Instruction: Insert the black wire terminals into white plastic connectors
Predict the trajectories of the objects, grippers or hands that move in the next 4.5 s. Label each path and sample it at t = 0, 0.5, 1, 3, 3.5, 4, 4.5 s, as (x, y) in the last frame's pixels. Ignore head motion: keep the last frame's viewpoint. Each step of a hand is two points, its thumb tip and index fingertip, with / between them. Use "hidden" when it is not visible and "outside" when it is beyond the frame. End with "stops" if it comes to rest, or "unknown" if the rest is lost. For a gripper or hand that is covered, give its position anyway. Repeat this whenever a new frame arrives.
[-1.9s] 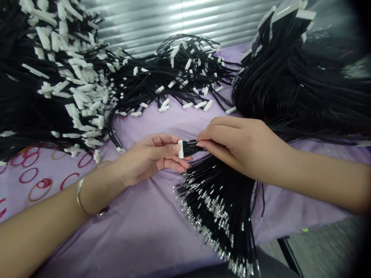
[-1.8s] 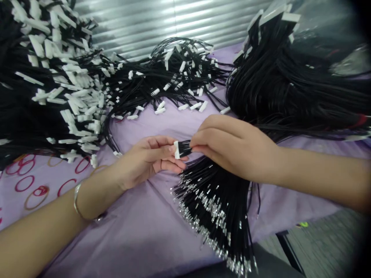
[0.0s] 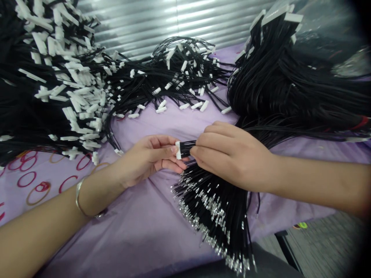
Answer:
white connector with black wires: (179, 150) (176, 149) (174, 137) outside (266, 31) (269, 21) (300, 6)
left hand: (183, 152)/(183, 149) (182, 150)/(184, 148) (183, 140)/(178, 140) (271, 127)/(235, 104) (263, 125)/(236, 104) (251, 142)/(244, 120) (244, 122)/(242, 126)
right hand: (194, 156)/(195, 158) (193, 150)/(194, 148) (245, 124)/(236, 128) outside (253, 78)/(235, 69) (257, 83)/(241, 67) (257, 122)/(240, 108)

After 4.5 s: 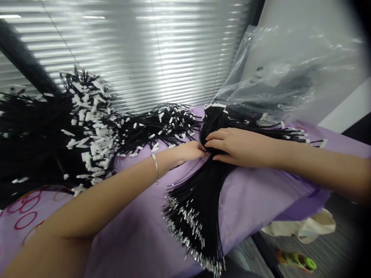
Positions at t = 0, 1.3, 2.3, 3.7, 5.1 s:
white connector with black wires: hidden (154, 143) (136, 125) (155, 165) (155, 167)
black wire with metal terminal: hidden hidden hidden (175, 178) (179, 185)
left hand: (208, 157)/(209, 160) (160, 149)/(159, 142) (145, 130)/(147, 125) (156, 165)/(158, 158) (158, 163)/(158, 166)
right hand: (213, 158)/(204, 149) (179, 174)/(177, 179) (179, 177)/(177, 180) (182, 177)/(179, 180) (181, 185)/(178, 186)

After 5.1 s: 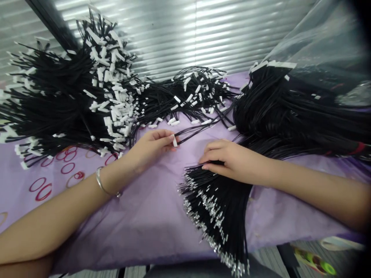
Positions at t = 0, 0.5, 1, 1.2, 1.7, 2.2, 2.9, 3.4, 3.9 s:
white connector with black wires: (174, 141) (188, 157) (196, 161) (195, 163) (192, 161) (192, 160) (192, 160) (192, 163) (194, 165)
black wire with metal terminal: (200, 165) (203, 161) (212, 146) (211, 149) (211, 144) (213, 143) (211, 140) (205, 157) (200, 160)
left hand: (178, 136)/(178, 140) (193, 155)/(195, 157) (197, 164)/(197, 161) (198, 171)/(197, 164) (196, 162)/(198, 162) (199, 163)/(200, 162) (199, 163)/(201, 163) (200, 159)/(203, 160) (203, 168)/(207, 165)
right hand: (203, 166)/(200, 166) (208, 166)/(203, 166) (213, 157)/(215, 163) (211, 160)/(213, 163) (211, 159)/(214, 164) (212, 157)/(215, 162) (209, 153)/(215, 161) (203, 160)/(201, 162) (201, 160)/(200, 167)

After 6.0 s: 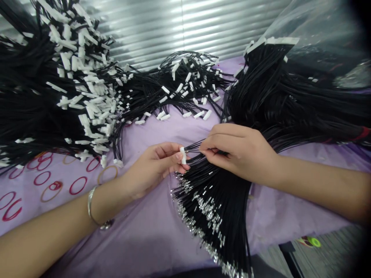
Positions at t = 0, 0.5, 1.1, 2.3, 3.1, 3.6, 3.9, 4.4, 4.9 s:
white connector with black wires: (183, 155) (184, 157) (170, 141) (183, 158) (185, 160) (186, 162) (186, 163) stops
black wire with metal terminal: hidden hidden (189, 160) (197, 153) (193, 156) (194, 159) (194, 161) (194, 165) (192, 162)
left hand: (188, 155)/(189, 153) (190, 157)/(191, 157) (176, 141)/(175, 141) (190, 160)/(190, 159) (192, 162)/(191, 160) (194, 163)/(193, 166) (193, 163)/(193, 167) (194, 168)/(198, 166) (192, 166)/(194, 167)
right hand: (205, 148)/(203, 153) (195, 154)/(194, 154) (199, 154)/(201, 154) (205, 153)/(204, 156) (199, 155)/(198, 158) (198, 160)/(200, 160) (202, 161)/(199, 164) (200, 176)/(205, 178) (198, 164)/(196, 158)

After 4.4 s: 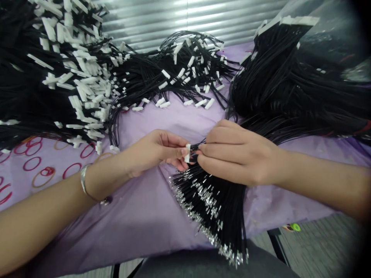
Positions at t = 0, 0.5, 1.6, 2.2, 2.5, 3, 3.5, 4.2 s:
white connector with black wires: (188, 153) (187, 153) (188, 150) (187, 150) (184, 145) (182, 125) (191, 138) (178, 134)
black wire with metal terminal: (195, 152) (193, 150) (197, 146) (194, 145) (198, 140) hidden hidden hidden
left hand: (195, 156)/(199, 155) (193, 155)/(194, 156) (194, 152)/(194, 149) (195, 153)/(193, 151) (189, 145)/(193, 134) (187, 141)/(189, 113) (191, 146)/(184, 142) (184, 130)/(188, 135)
right hand: (202, 163)/(206, 166) (199, 152)/(197, 146) (204, 144)/(204, 145) (200, 146)/(201, 147) (211, 144)/(203, 139) (198, 153)/(197, 154) (198, 153)/(200, 155) (203, 147)/(203, 150)

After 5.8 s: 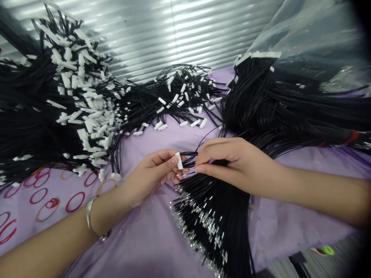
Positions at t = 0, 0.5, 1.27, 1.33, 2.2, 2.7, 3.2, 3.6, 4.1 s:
white connector with black wires: (179, 161) (178, 161) (180, 163) (180, 162) (180, 163) (180, 162) (180, 163) (172, 155) (172, 152)
black wire with metal terminal: (191, 172) (189, 169) (191, 163) (190, 163) (188, 164) (187, 162) (186, 165) hidden hidden
left hand: (182, 158)/(186, 160) (182, 158)/(185, 160) (185, 160)/(188, 162) (185, 160)/(188, 161) (186, 161)/(186, 165) (185, 161)/(185, 165) (189, 159)/(186, 167) (178, 153)/(177, 157) (174, 149)/(178, 153)
right hand: (196, 167)/(197, 173) (197, 166)/(199, 170) (198, 164)/(199, 166) (198, 163)/(199, 165) (195, 160)/(193, 162) (193, 163)/(191, 163) (190, 166)/(191, 165) (196, 175)/(187, 169) (194, 178)/(184, 160)

